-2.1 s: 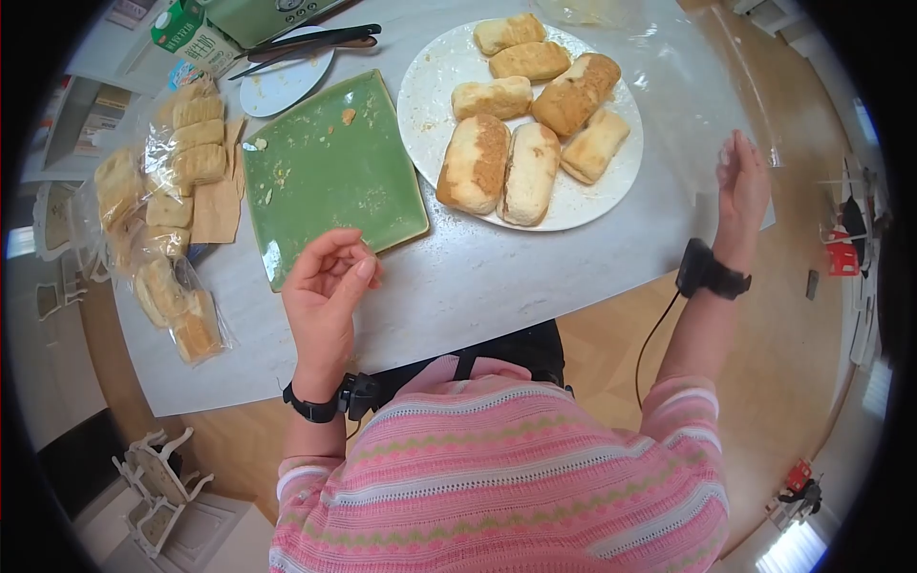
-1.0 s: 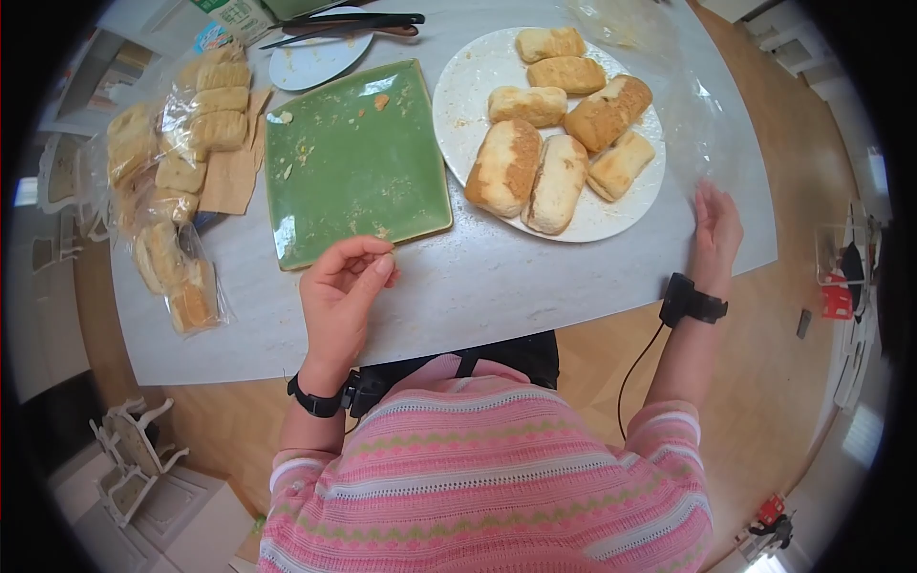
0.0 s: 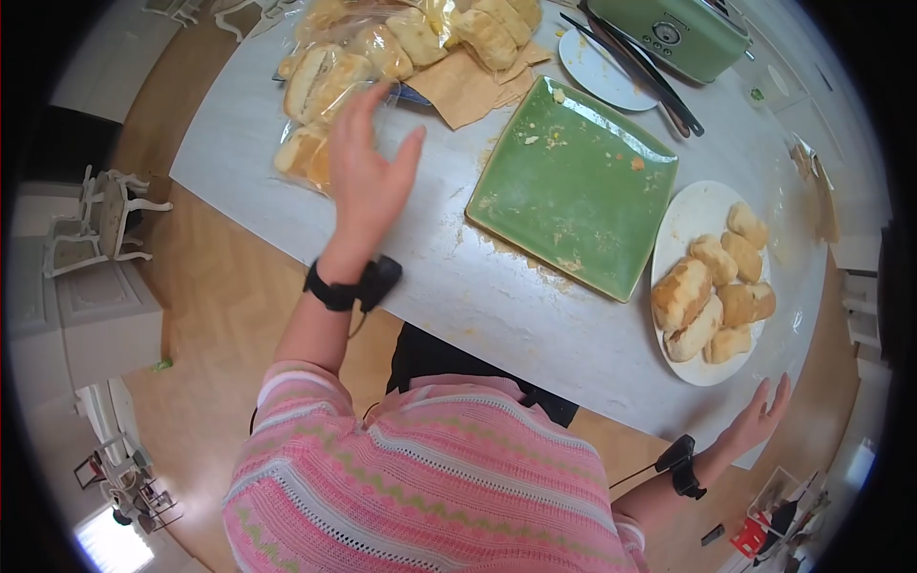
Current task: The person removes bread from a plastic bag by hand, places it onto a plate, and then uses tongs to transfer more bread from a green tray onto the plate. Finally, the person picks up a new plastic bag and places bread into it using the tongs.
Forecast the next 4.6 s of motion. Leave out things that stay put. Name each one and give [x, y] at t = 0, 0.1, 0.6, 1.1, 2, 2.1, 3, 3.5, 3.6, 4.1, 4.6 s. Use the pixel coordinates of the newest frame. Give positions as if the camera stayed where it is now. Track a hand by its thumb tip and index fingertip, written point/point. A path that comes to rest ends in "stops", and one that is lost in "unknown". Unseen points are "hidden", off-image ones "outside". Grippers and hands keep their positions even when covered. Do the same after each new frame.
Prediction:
clear printed plastic bread bag: [327, 79] [327, 79] [319, 73] [352, 58] [621, 225] [641, 242] [659, 173] [679, 191] [684, 190] [702, 181] [693, 158]
large split bread roll: [311, 83] [311, 83] [300, 84] [360, 62] [588, 206] [616, 206] [680, 139] [698, 184] [704, 187] [721, 197] [712, 210]
small oblong bread roll: hidden hidden hidden hidden [547, 223] [580, 253] [647, 171] [666, 206] [672, 206] [694, 220] [684, 220]
left hand: [421, 132]/[396, 94] [393, 95]/[346, 55] [355, 50]/[351, 46] [337, 56]/[338, 29] [609, 332]/[641, 313] [607, 317]/[628, 261] [698, 154]/[687, 138] [719, 159]/[706, 157] [728, 161]/[718, 156] [756, 151]/[744, 150] [756, 135]/[742, 141]
right hand: [770, 382]/[785, 377] [772, 378]/[790, 368] [745, 344]/[773, 326] [668, 305]/[697, 266] [678, 287]/[654, 259] [701, 296]/[676, 267] [739, 347]/[750, 315] [732, 348]/[737, 322] [731, 347]/[736, 322] [726, 347]/[730, 323] [725, 346]/[728, 324]

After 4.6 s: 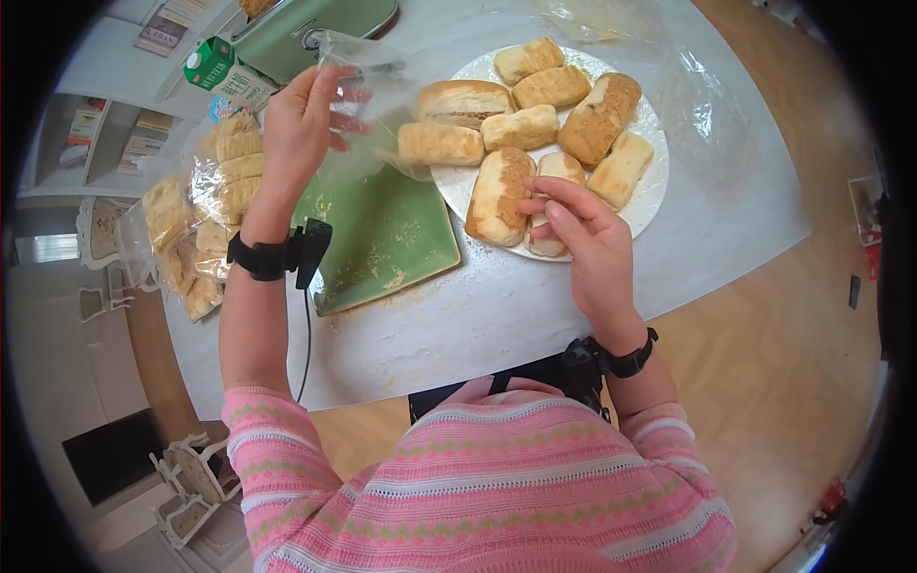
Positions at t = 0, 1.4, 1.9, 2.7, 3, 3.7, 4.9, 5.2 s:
clear printed plastic bread bag: [375, 112] [354, 187] [343, 186] [380, 237] [393, 216] [701, 113] [543, 72] [543, 72]
left hand: [325, 63]/[352, 65] [238, 257]/[248, 226] [330, 288]/[331, 250] [274, 279]/[287, 245] [282, 285]/[301, 257] [296, 282]/[318, 265] [289, 301]/[311, 288] [232, 277]/[235, 258]
right hand: [551, 207]/[538, 182] [418, 256]/[414, 225] [457, 213]/[431, 235] [479, 247]/[466, 273] [455, 266]/[442, 257] [741, 151]/[729, 145] [684, 127]/[665, 99] [696, 129]/[689, 94]

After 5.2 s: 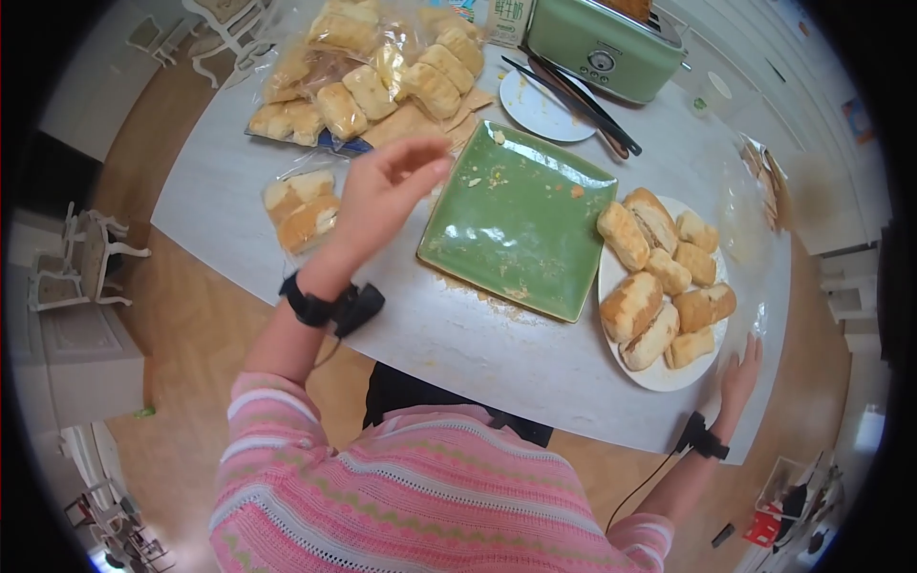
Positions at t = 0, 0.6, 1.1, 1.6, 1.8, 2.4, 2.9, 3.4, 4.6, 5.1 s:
clear printed plastic bread bag: [444, 66] [442, 62] [452, 55] [572, 296] [563, 313] [602, 267] [557, 277] [553, 279] [583, 276] [659, 262]
ridged golden bread roll: [433, 90] [433, 90] [423, 73] [493, 294] [486, 308] [554, 242] [517, 229] [521, 231] [584, 209] [682, 217]
pale rectangular bread roll: [447, 69] [447, 68] [460, 53] [549, 304] [537, 324] [572, 295] [519, 283] [511, 281] [560, 256] [651, 241]
golden rectangular bread roll: [460, 50] [461, 47] [494, 34] [602, 327] [587, 346] [594, 344] [527, 339] [515, 337] [543, 317] [622, 277]
left hand: [441, 161]/[446, 146] [418, 25]/[405, 21] [472, 7]/[466, 6] [602, 275]/[612, 267] [610, 283]/[627, 281] [545, 283]/[557, 253] [494, 244]/[537, 239] [495, 236]/[536, 233] [568, 209]/[593, 220] [672, 203]/[675, 218]
right hand: [739, 356]/[752, 334] [701, 353]/[725, 320] [679, 344]/[706, 305] [589, 335]/[630, 265] [614, 323]/[602, 303] [686, 331]/[668, 312] [677, 335]/[682, 305] [671, 337]/[664, 305] [671, 340]/[675, 314] [717, 330]/[725, 314]

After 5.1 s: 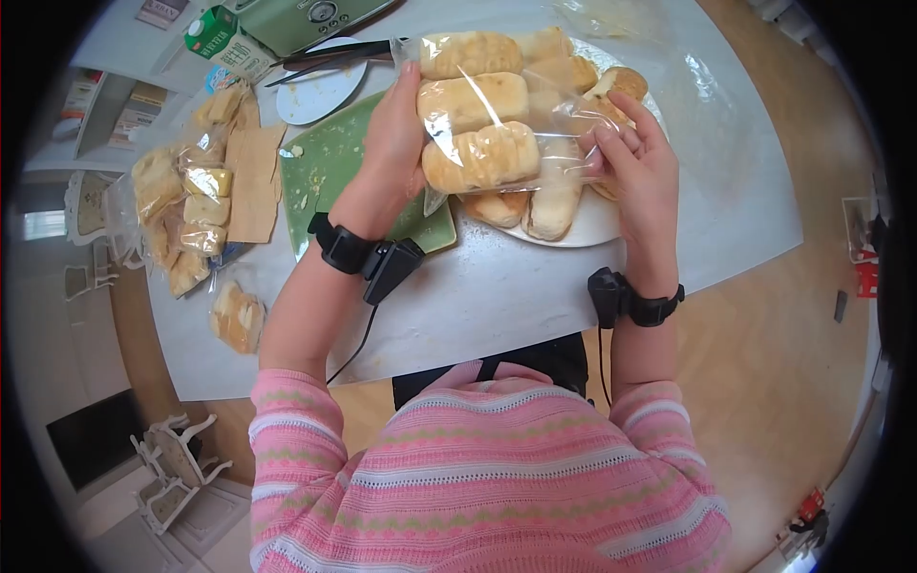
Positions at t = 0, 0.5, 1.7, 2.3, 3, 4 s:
clear printed plastic bread bag: [502, 112] [517, 85] [516, 83] [463, 84] [406, 86] [444, 129]
ridged golden bread roll: [468, 56] [497, 32] [545, 45] [521, 46] stops
pale rectangular bread roll: [473, 103] [489, 77] [535, 82] [525, 80] stops
golden rectangular bread roll: [480, 158] [487, 127] [498, 120] [496, 113] [478, 123] [471, 139]
left hand: [411, 65]/[449, 67] [434, 24]/[464, 28] outside outside [345, 20]/[366, 25] [446, 183]/[421, 109]

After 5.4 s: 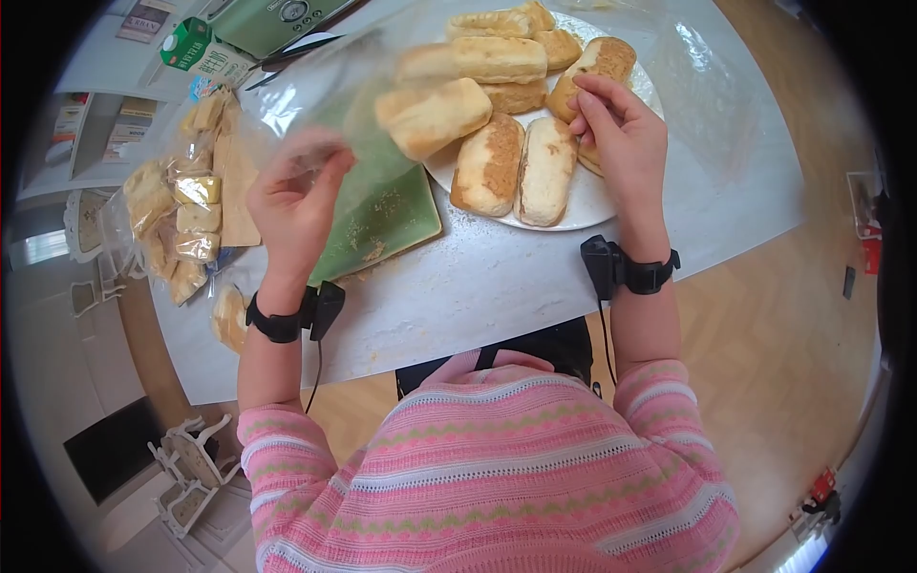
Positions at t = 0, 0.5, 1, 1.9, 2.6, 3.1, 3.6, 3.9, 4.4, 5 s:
clear printed plastic bread bag: [344, 107] [401, 138] [363, 137] [302, 131] [286, 138] [275, 154] [301, 172] [328, 182] [326, 188] [347, 190]
left hand: [343, 159]/[341, 143] [392, 174]/[391, 161] [377, 158]/[379, 149] [305, 189]/[297, 181] [287, 206]/[278, 198] [287, 210]/[279, 206] [293, 240]/[284, 230] [326, 252]/[310, 236] [294, 250]/[308, 236] [352, 254]/[344, 222]
right hand: [586, 97]/[576, 82] [585, 98]/[575, 83] [583, 97]/[574, 83] [582, 99]/[573, 84] [581, 99]/[572, 84] [578, 98]/[572, 83] [479, 156]/[483, 98] [444, 176]/[455, 107] [451, 187]/[445, 155] [462, 179]/[458, 157]

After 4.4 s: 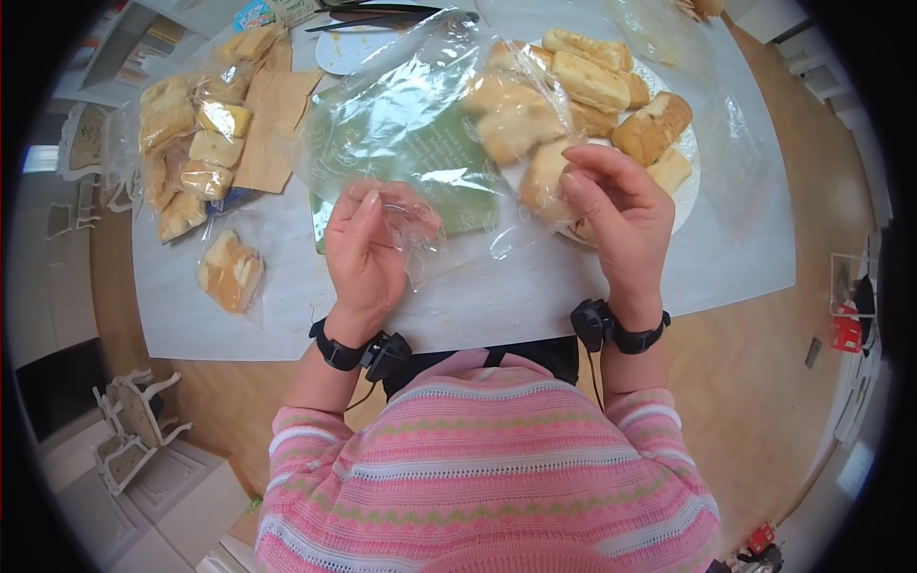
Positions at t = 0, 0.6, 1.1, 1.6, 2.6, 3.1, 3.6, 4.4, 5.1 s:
clear printed plastic bread bag: [437, 143] [451, 154] [442, 146] [470, 154] [490, 178] [498, 179] [720, 148] [740, 160] [728, 134]
left hand: [368, 198]/[388, 188] [429, 221]/[422, 187] [436, 226]/[427, 192] [440, 224]/[433, 196] [357, 150]/[380, 139] [351, 138]/[371, 134] [351, 155]/[375, 148] [398, 179]/[419, 179] [345, 183]/[366, 181]
right hand: [567, 184]/[568, 154] [578, 180]/[577, 160] [568, 178]/[608, 115] [573, 188]/[582, 147] [585, 189]/[585, 161] [599, 190]/[596, 186] [760, 196]/[755, 193] [750, 204]/[768, 191] [727, 185]/[734, 163]

